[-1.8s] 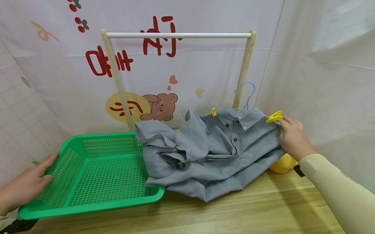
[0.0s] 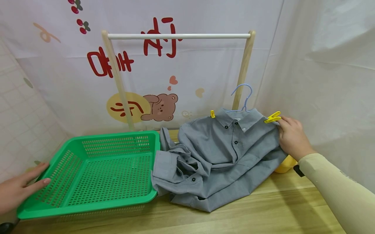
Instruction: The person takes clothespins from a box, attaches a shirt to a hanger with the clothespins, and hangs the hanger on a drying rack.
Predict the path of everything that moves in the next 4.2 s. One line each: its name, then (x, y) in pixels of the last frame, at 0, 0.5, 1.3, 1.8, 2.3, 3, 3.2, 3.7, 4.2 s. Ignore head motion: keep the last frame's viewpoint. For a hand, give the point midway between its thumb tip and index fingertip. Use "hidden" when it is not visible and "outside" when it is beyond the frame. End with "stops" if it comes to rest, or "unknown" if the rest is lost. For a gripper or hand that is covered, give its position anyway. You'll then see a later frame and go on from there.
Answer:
gray shirt pinned to a blue hanger with yellow clothespins: (226, 156) (225, 156) (225, 157) (224, 157) (224, 157) (224, 156) (224, 157) (224, 153) (225, 147)
left hand: (46, 169) (49, 155) (90, 123) (115, 110) (129, 109) stops
right hand: (280, 124) (279, 124) (279, 124) (277, 124) (275, 124) (275, 125) (275, 125) (275, 119) (278, 107)

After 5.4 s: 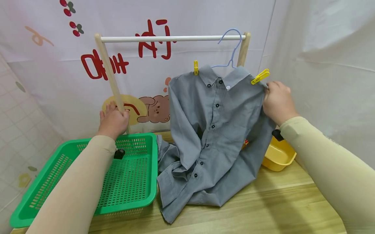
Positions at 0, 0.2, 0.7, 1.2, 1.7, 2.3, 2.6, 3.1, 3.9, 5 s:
gray shirt pinned to a blue hanger with yellow clothespins: (214, 130) (213, 128) (211, 125) (209, 123) (206, 123) (204, 127) stops
right hand: (268, 86) (267, 84) (266, 82) (262, 81) (256, 84) (250, 92) (249, 94) (249, 94) (249, 94) (253, 91)

